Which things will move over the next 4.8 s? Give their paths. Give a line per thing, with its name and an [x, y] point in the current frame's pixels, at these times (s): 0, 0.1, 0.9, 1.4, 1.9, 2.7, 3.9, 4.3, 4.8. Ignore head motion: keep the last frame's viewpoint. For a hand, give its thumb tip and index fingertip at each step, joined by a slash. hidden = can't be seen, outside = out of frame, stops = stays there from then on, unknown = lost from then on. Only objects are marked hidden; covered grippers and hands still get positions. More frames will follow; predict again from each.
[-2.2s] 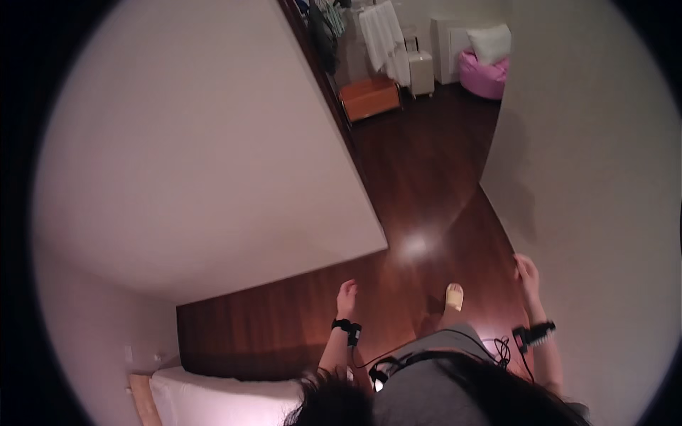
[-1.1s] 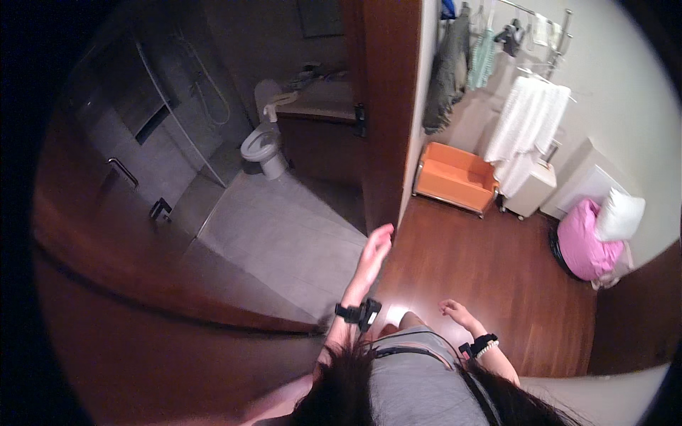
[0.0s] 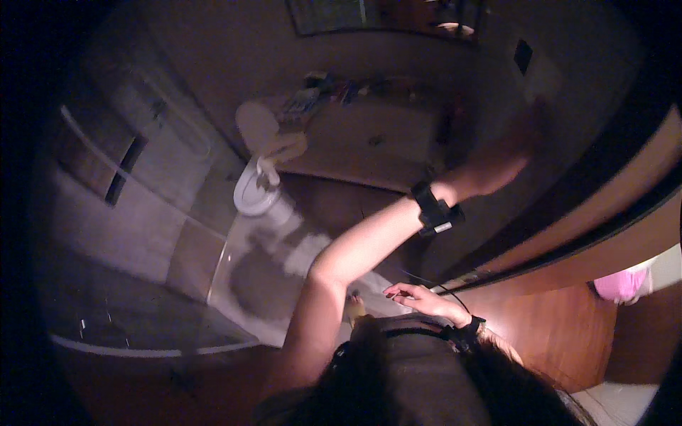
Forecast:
white sock: [283, 149] [283, 149] [283, 149] [283, 149] [288, 152] [285, 153] [284, 140] [283, 137] [366, 112]
left hand: [542, 164]/[541, 107] [540, 165]/[553, 116] [271, 170]/[276, 168] [271, 136]/[273, 134] [288, 140]/[289, 126] [282, 134]/[284, 132] [257, 145]/[260, 136] [257, 134]/[258, 128] [357, 107]/[361, 110]
right hand: [398, 301]/[388, 294] [384, 280]/[378, 273] [376, 88]/[371, 91] [376, 75]/[376, 77] [381, 73]/[381, 74] [296, 144]/[299, 141] [301, 124]/[308, 126] [297, 128]/[304, 133] [375, 101]/[379, 102]

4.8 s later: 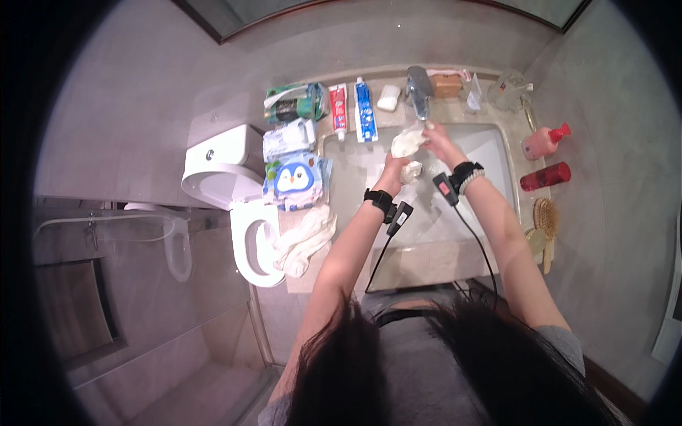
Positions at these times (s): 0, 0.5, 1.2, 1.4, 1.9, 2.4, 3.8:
white sock: [408, 145] [411, 149] [405, 155] [407, 156] [411, 157] [413, 157] [397, 161]
left hand: [407, 154]/[407, 150] [405, 162]/[396, 152] [392, 150]/[403, 142] [395, 152]/[403, 145] [400, 151]/[404, 150] [407, 150]/[406, 149] [387, 158]/[396, 160]
right hand: [420, 127]/[419, 123] [416, 139]/[416, 139] [423, 145]/[421, 137] [422, 146]/[413, 145] [412, 144]/[411, 141] [421, 139]/[416, 143] [396, 138]/[393, 148]

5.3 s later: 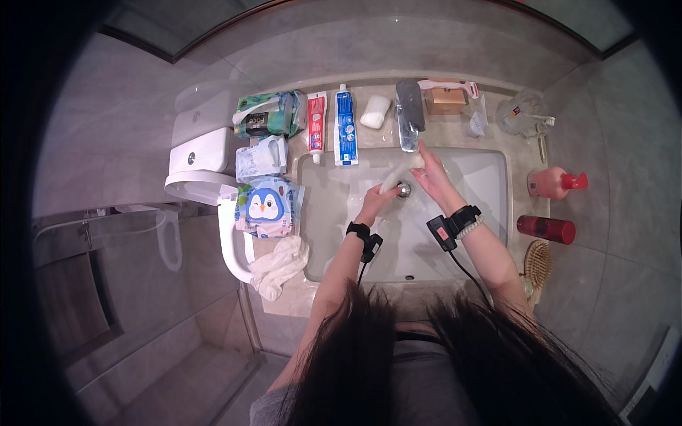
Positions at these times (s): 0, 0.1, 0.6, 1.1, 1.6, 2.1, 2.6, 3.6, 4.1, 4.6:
white sock: [400, 170] [396, 172] [399, 179] [398, 175] [393, 170] [404, 175] [399, 191] [392, 179] [395, 183] [379, 177]
left hand: [398, 188]/[397, 189] [390, 178]/[400, 182] [384, 168]/[402, 164] [374, 162]/[387, 157] [367, 162]/[387, 153] [392, 164]/[400, 161] [407, 200]/[403, 191] [376, 179]/[383, 176] [390, 191]/[387, 190] [346, 172]/[354, 177]
right hand: [418, 146]/[411, 148] [414, 151]/[408, 151] [411, 186]/[410, 174] [409, 164]/[400, 166] [407, 159]/[393, 164] [398, 171]/[404, 160] [397, 166]/[398, 157] [406, 175]/[399, 162] [400, 174]/[403, 161] [408, 183]/[416, 186]

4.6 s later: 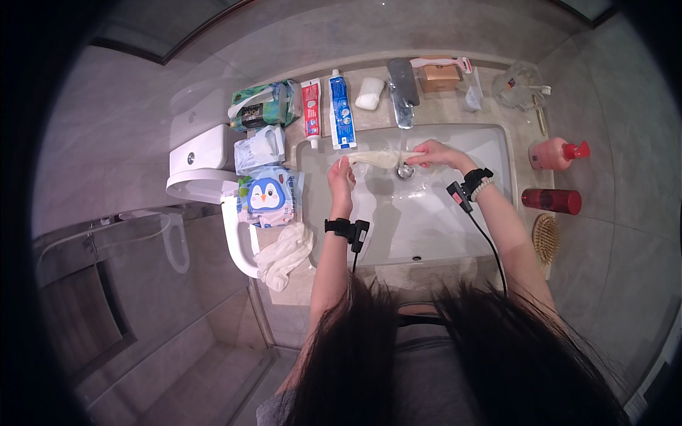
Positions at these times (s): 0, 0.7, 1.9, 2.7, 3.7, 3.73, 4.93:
white sock: [378, 159] [394, 166] [401, 171] [395, 166] [470, 180] [475, 180] [541, 163]
left hand: [346, 156]/[354, 161] [395, 156]/[397, 153] [412, 183]/[408, 180] [375, 153]/[396, 145] [470, 158]/[481, 159] [475, 157]/[485, 157] [549, 154]/[558, 151]
right hand: [409, 163]/[417, 166] [406, 166]/[409, 155] [404, 131]/[399, 139] [428, 138]/[423, 119] [471, 199]/[481, 184] [477, 199]/[487, 184] [570, 124]/[560, 128]

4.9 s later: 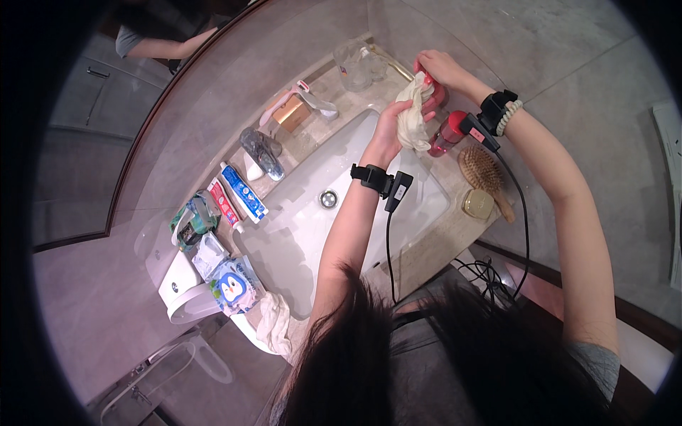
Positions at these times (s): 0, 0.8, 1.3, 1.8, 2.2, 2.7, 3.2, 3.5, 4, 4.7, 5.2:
white sock: [413, 114] [415, 82] [405, 95] [325, 164] [319, 201] [330, 195] [341, 201] [340, 203] [337, 203] [337, 200] [332, 200]
left hand: [412, 102]/[423, 90] [401, 75]/[416, 62] [388, 86]/[403, 71] [325, 161]/[334, 137] [300, 187]/[325, 166] [321, 209]/[322, 198] [326, 184]/[337, 181] [325, 189]/[334, 187] [332, 188]/[341, 191] [325, 192]/[337, 194] [313, 206]/[319, 203]
right hand: [419, 58]/[417, 67] [420, 51]/[424, 57] [419, 38]/[425, 41] [334, 190]/[327, 152] [321, 198]/[315, 161] [320, 178]/[315, 175] [323, 194]/[312, 190] [329, 194]/[323, 192] [324, 206]/[312, 205] [325, 188]/[321, 193] [332, 189]/[326, 188]

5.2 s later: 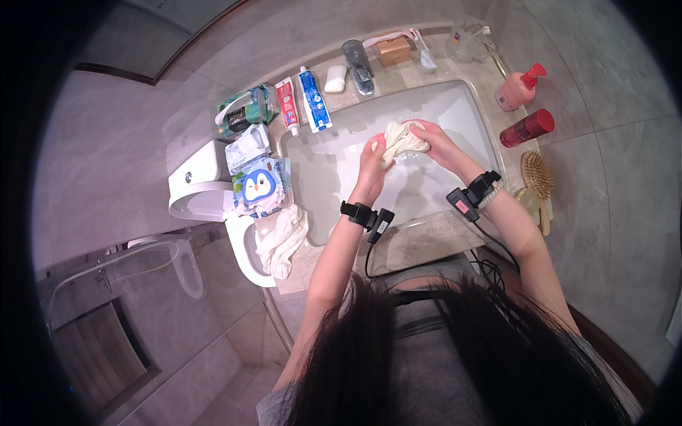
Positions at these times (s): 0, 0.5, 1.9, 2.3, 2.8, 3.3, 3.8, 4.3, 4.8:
left hand: [381, 137]/[386, 138] [394, 130]/[405, 133] [389, 123]/[403, 127] [387, 125]/[400, 124] [371, 122]/[386, 122] [393, 138]/[390, 136] [386, 125]/[394, 125] [395, 117]/[406, 124] [383, 137]/[394, 132]
right hand: [409, 128]/[402, 126] [390, 129]/[396, 131] [386, 127]/[376, 126] [388, 130]/[378, 125] [396, 137]/[388, 130] [404, 127]/[397, 127] [384, 125]/[390, 126] [396, 115]/[403, 121] [403, 119]/[393, 125]

